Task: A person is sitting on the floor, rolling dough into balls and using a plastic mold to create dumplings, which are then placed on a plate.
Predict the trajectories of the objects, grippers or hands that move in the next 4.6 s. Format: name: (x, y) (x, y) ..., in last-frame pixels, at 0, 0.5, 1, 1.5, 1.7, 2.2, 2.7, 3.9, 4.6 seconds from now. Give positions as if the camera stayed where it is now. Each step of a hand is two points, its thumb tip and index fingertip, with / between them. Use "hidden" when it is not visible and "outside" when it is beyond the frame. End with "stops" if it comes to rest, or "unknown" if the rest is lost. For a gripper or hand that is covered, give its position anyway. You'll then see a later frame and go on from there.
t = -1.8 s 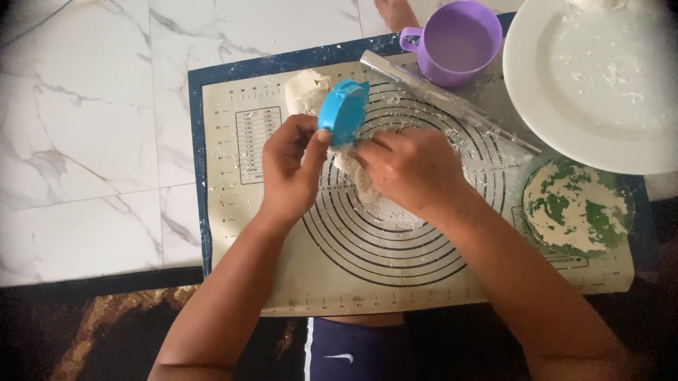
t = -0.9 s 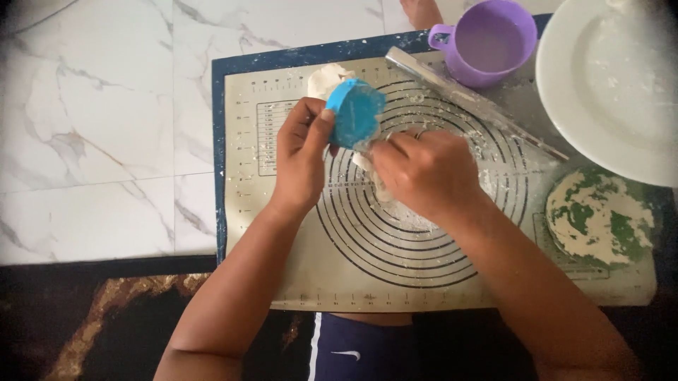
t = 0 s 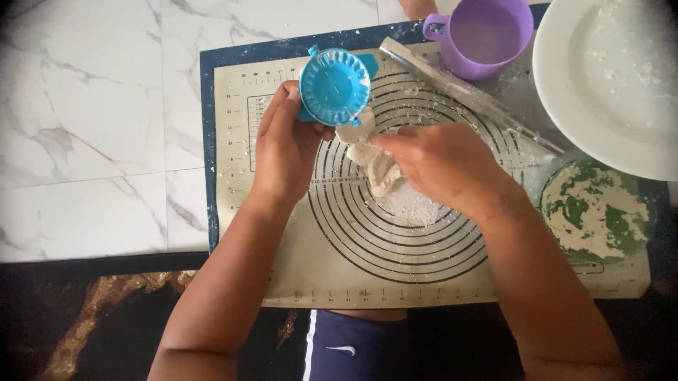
blue plastic dumpling mold: (335, 87) (338, 87) (338, 87) (335, 85) (335, 84) (335, 83) (352, 96) (346, 129) (347, 131)
clear plastic utensil: (387, 137) (393, 145) (382, 151) (489, 131) (491, 134) (385, 135) (396, 104) (373, 113) (371, 117)
left hand: (288, 91)/(314, 96) (290, 97)/(318, 96) (291, 96)/(318, 94) (287, 93)/(316, 91) (289, 93)/(316, 90) (291, 96)/(316, 92) (317, 127)/(330, 88) (342, 119)/(342, 116) (348, 123)/(345, 122)
right hand: (397, 145)/(378, 140) (386, 152)/(396, 145) (401, 151)/(387, 148) (390, 146)/(398, 152) (390, 147)/(395, 151) (396, 136)/(385, 132) (382, 116)/(390, 93) (384, 120)/(378, 111) (380, 121)/(376, 115)

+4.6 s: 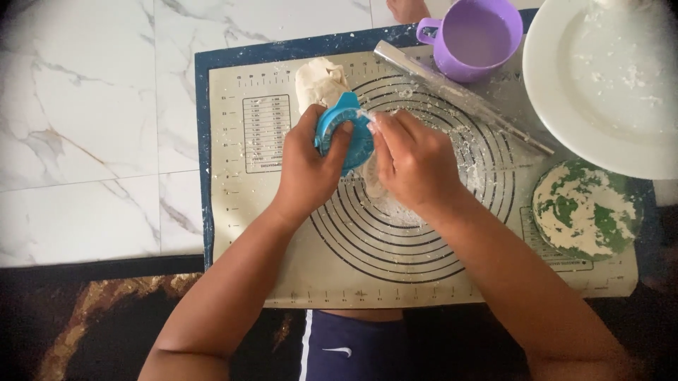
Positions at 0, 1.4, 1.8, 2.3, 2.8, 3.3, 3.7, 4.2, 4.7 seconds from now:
blue plastic dumpling mold: (344, 132) (353, 131) (350, 127) (328, 118) (342, 132) (344, 133) (348, 139) stops
clear plastic utensil: (369, 119) (374, 121) (392, 129) (382, 123) (372, 116) (367, 123) stops
left hand: (345, 124)/(342, 123) (355, 136)/(348, 122) (349, 133)/(339, 112) (326, 114)/(310, 91) (352, 133)/(341, 95) (347, 143)/(344, 96) (348, 146)/(341, 100) (349, 148)/(340, 105) (348, 147)/(345, 108)
right hand: (378, 123)/(373, 116) (383, 123)/(387, 131) (404, 131)/(402, 131) (384, 151)/(392, 152) (385, 122)/(375, 114) (378, 122)/(374, 122) (390, 123)/(385, 117) (382, 124)/(377, 119) (380, 123)/(378, 125)

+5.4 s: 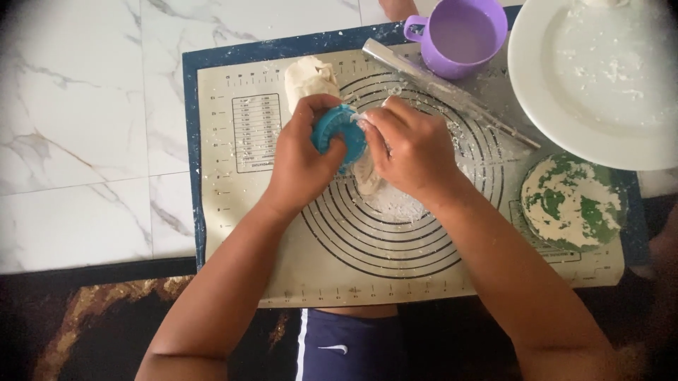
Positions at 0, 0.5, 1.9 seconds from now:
blue plastic dumpling mold: (339, 135) (320, 124) (250, 75)
clear plastic utensil: (362, 119) (367, 128) (459, 144)
folded dough scrap: (367, 171) (367, 171) (343, 175)
left hand: (335, 141)/(333, 102) (313, 125)/(305, 87) (248, 65)/(214, 50)
right hand: (367, 120)/(368, 119) (373, 127)/(380, 128) (349, 185)/(342, 155)

